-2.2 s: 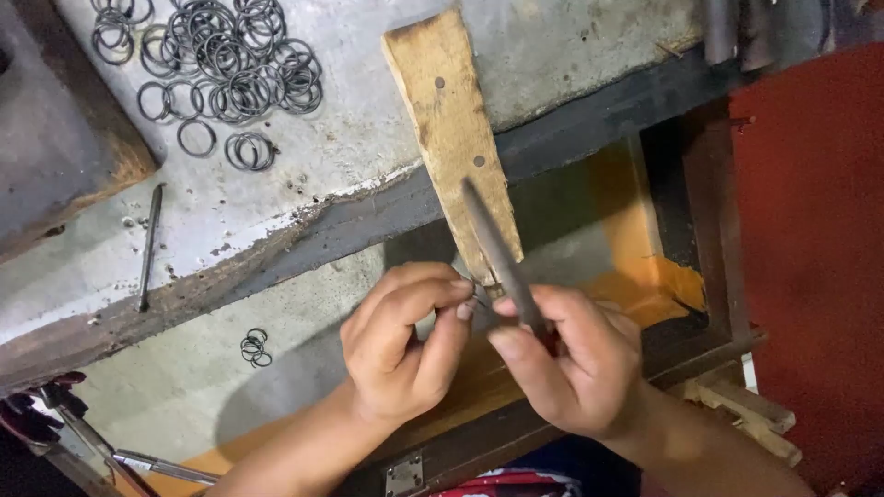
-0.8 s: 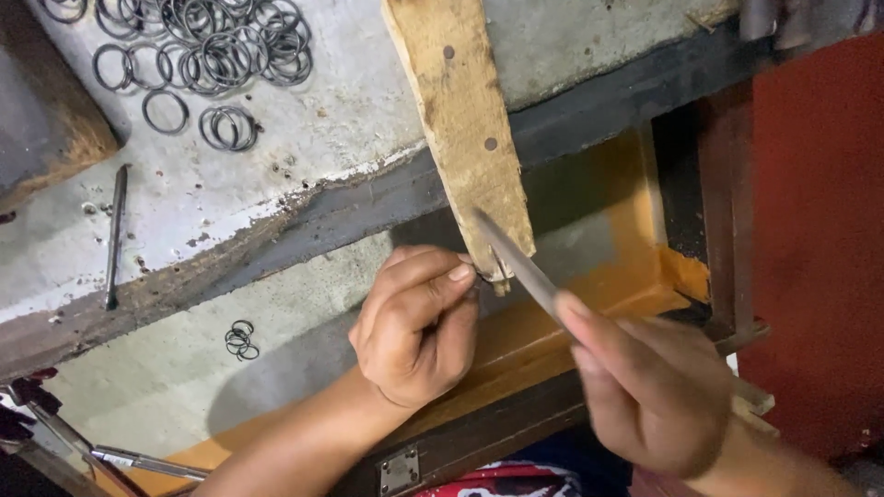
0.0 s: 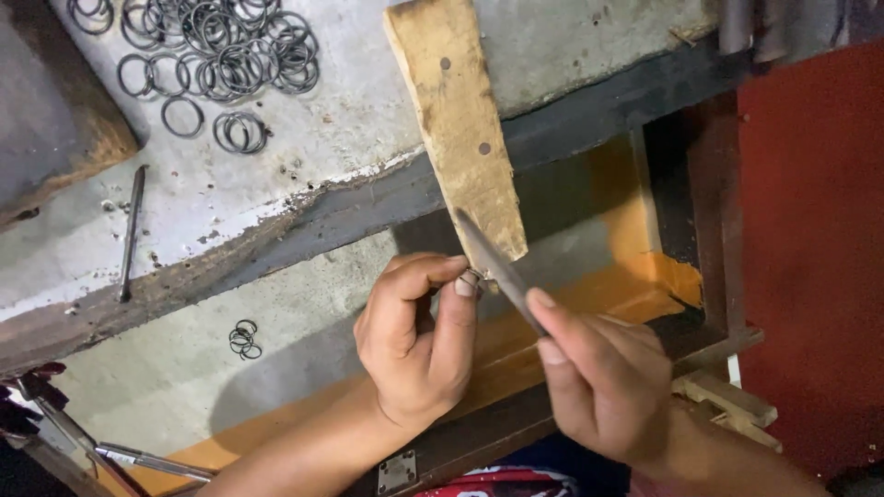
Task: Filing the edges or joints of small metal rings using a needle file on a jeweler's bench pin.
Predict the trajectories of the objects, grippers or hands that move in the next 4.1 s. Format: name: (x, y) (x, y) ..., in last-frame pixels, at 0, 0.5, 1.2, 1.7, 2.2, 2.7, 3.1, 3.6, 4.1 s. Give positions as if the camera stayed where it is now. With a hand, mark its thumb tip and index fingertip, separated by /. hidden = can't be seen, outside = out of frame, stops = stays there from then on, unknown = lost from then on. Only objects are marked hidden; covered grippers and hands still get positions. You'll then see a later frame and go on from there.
steel needle file: (503, 273) (462, 247) (523, 258) (515, 244) (545, 303) (549, 301) (482, 287) (529, 296) (618, 297)
small dark metal ring: (472, 276) (467, 272) (496, 304) (491, 294) (478, 322) (460, 338) (454, 343) (451, 341) (498, 298)
left hand: (460, 281)/(452, 267) (457, 280)/(454, 271) (481, 312)/(481, 300) (468, 299)/(477, 289) (464, 325)/(471, 324) (443, 343)/(447, 343) (439, 345)/(443, 347) (435, 343)/(437, 338) (484, 301)/(487, 295)
right hand: (547, 343)/(541, 298) (525, 330)/(507, 281) (517, 329)/(518, 307) (517, 308)/(519, 286) (608, 312)/(594, 298) (632, 321)/(619, 306) (558, 298)/(556, 292) (606, 313)/(600, 310) (672, 321)/(661, 311)

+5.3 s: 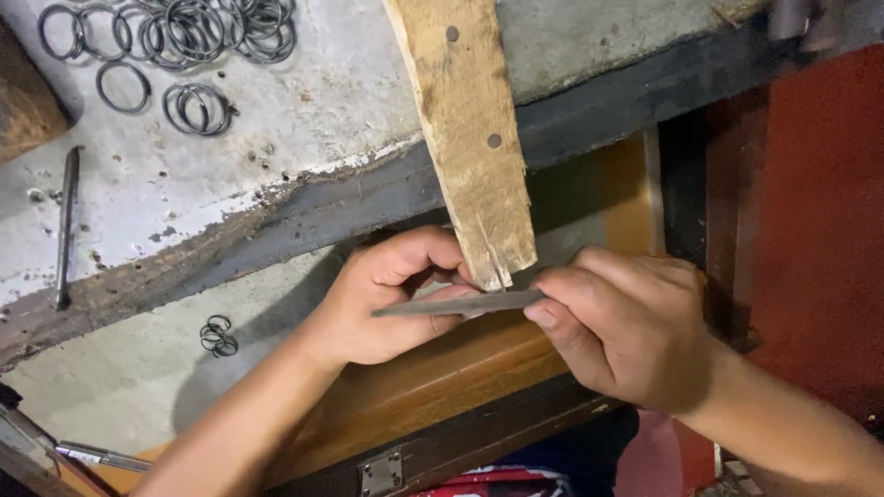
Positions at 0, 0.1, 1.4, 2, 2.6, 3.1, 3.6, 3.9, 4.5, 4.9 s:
steel needle file: (470, 304) (487, 297) (506, 308) (537, 315) (472, 304) (515, 305) (515, 299) (533, 290) (553, 293) (476, 290)
left hand: (469, 302)/(473, 278) (469, 309)/(473, 282) (470, 293)/(473, 284) (469, 297)/(478, 284) (467, 288)/(476, 279) stops
right hand: (541, 305)/(542, 291) (556, 305)/(557, 292) (573, 316)/(580, 294) (597, 318)/(599, 298) (539, 309)/(553, 293) (581, 310)/(583, 293) (579, 307)/(588, 284) (588, 310)/(596, 298) (612, 308)/(610, 299) (542, 302)/(547, 295)

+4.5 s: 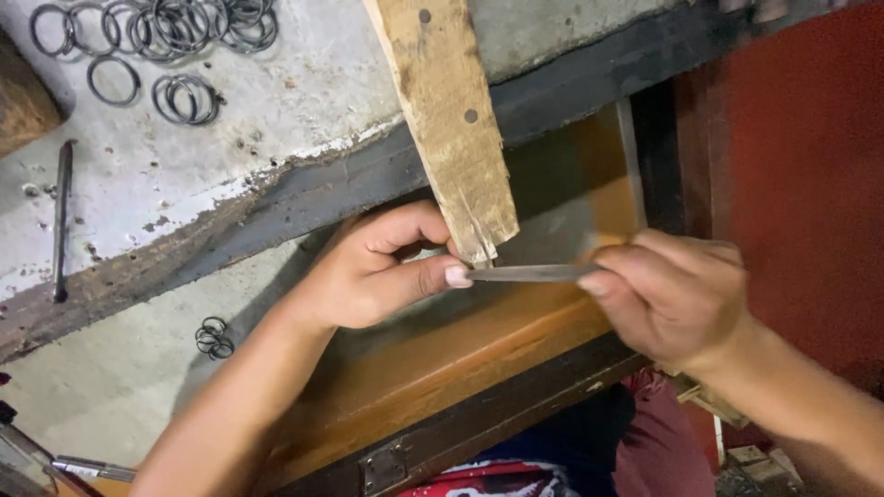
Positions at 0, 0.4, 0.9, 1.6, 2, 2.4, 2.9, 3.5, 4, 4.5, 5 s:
steel needle file: (539, 273) (464, 272) (461, 273) (531, 317) (540, 333) (564, 322) (567, 303) (558, 240) (534, 256) (524, 275) (529, 279)
small dark metal ring: hidden hidden hidden (497, 346) (504, 361) (514, 365) (508, 351) (457, 265) (454, 266) (467, 268) (462, 276)
left hand: (458, 273)/(461, 261) (454, 272)/(459, 257) (461, 278)/(460, 262) (482, 348)/(487, 337) (488, 363)/(495, 351) (499, 376)/(510, 372) (498, 375)/(487, 324) (460, 288)/(435, 271) (455, 290)/(419, 242) (474, 295)/(449, 260) (468, 303)/(441, 273)
right hand: (595, 283)/(594, 276) (527, 277)/(533, 274) (524, 279)/(534, 269) (530, 369)/(537, 334) (523, 372)/(526, 352) (523, 372)/(521, 353) (525, 355)/(519, 335) (572, 306)/(552, 270) (557, 338)/(549, 276) (554, 356)/(552, 291) (561, 359)/(555, 292)

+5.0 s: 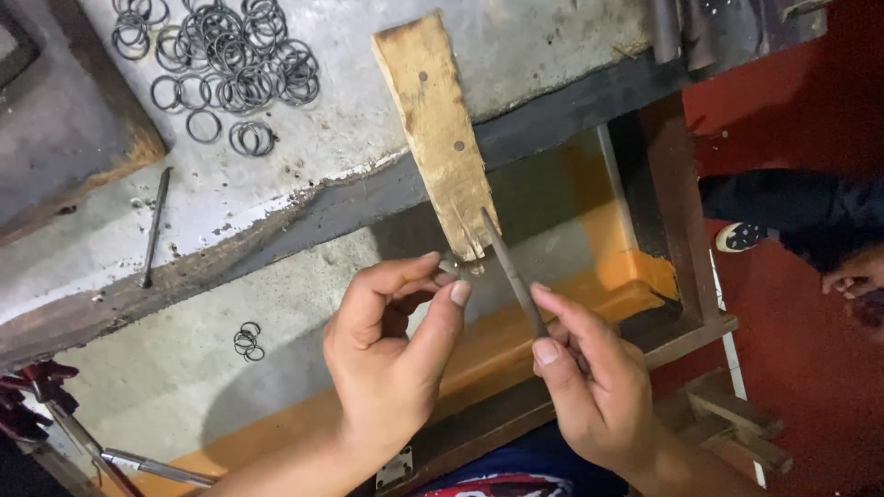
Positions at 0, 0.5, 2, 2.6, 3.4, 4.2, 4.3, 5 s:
steel needle file: (517, 280) (523, 288) (512, 230) (523, 299) (533, 300) (529, 289) (522, 287) (482, 278)
small dark metal ring: (453, 269) (459, 281) (475, 278) (473, 281) stops
left hand: (458, 292)/(436, 266) (468, 300)/(445, 276) (474, 294)/(463, 275) (480, 292)/(468, 275) (476, 291)/(468, 279) stops
right hand: (546, 349)/(540, 292) (548, 358)/(546, 301) (490, 280)/(497, 278) (590, 323)/(560, 304) (639, 317)/(574, 303) (628, 302)/(566, 291) (621, 295)/(566, 292) (578, 295)/(522, 281)

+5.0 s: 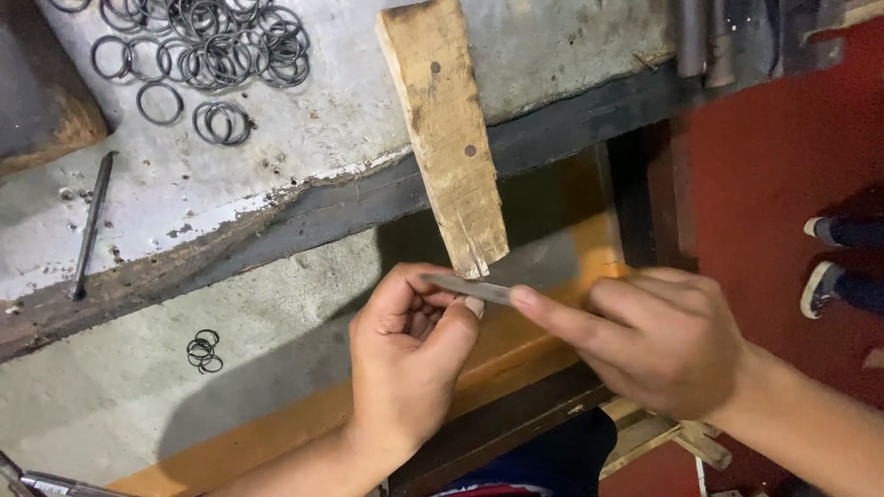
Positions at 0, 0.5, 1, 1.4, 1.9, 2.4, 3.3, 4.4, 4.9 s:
steel needle file: (479, 290) (458, 286) (453, 287) (509, 301) (501, 301) (497, 297) (580, 379) (517, 303) (504, 304)
small dark metal ring: (460, 294) (460, 292) (460, 290) (460, 289) (459, 285) (459, 284) (533, 428) (472, 310) (468, 292)
left hand: (472, 300)/(467, 295) (468, 300)/(465, 294) (460, 303)/(461, 290) (464, 303)/(460, 294) (462, 303)/(458, 294) (462, 304)/(461, 295) (522, 438)/(512, 405) (463, 317)/(462, 304) (455, 298)/(453, 288)
right hand: (581, 313)/(524, 296) (556, 313)/(505, 291) (546, 312)/(500, 290) (596, 317)/(550, 307) (596, 321)/(546, 307) (588, 320)/(548, 302) (558, 439)/(544, 419) (554, 355)/(547, 305) (549, 337)/(538, 315)

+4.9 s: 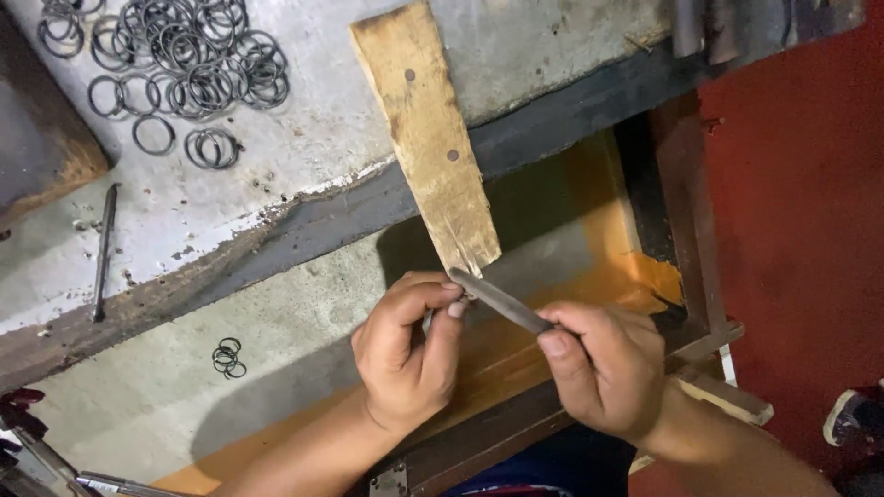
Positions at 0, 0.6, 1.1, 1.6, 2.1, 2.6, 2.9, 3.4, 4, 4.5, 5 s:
steel needle file: (507, 305) (511, 306) (527, 297) (511, 302) (535, 286) (504, 296) (512, 292) (462, 273) (481, 283) (524, 278) (450, 260)
small dark metal ring: (467, 295) (468, 295) (468, 292) (468, 294) (461, 287) (435, 296) (434, 307) (433, 301) (445, 288) (455, 287) (459, 290)
left hand: (454, 302)/(451, 292) (462, 307)/(454, 302) (459, 306)/(452, 294) (461, 302)/(451, 301) (449, 294)/(442, 291) (421, 301)/(415, 292) (425, 308)/(413, 304) (429, 306)/(416, 299) (429, 295)/(423, 288) (445, 291)/(435, 292) (447, 288)/(435, 298)
right hand: (552, 337)/(543, 314) (557, 335)/(544, 310) (571, 328)/(558, 305) (555, 329)/(552, 316) (580, 326)/(572, 300) (565, 337)/(544, 308) (586, 328)/(576, 306) (536, 313)/(532, 284) (547, 320)/(548, 295) (579, 332)/(576, 280) (511, 316)/(511, 285)

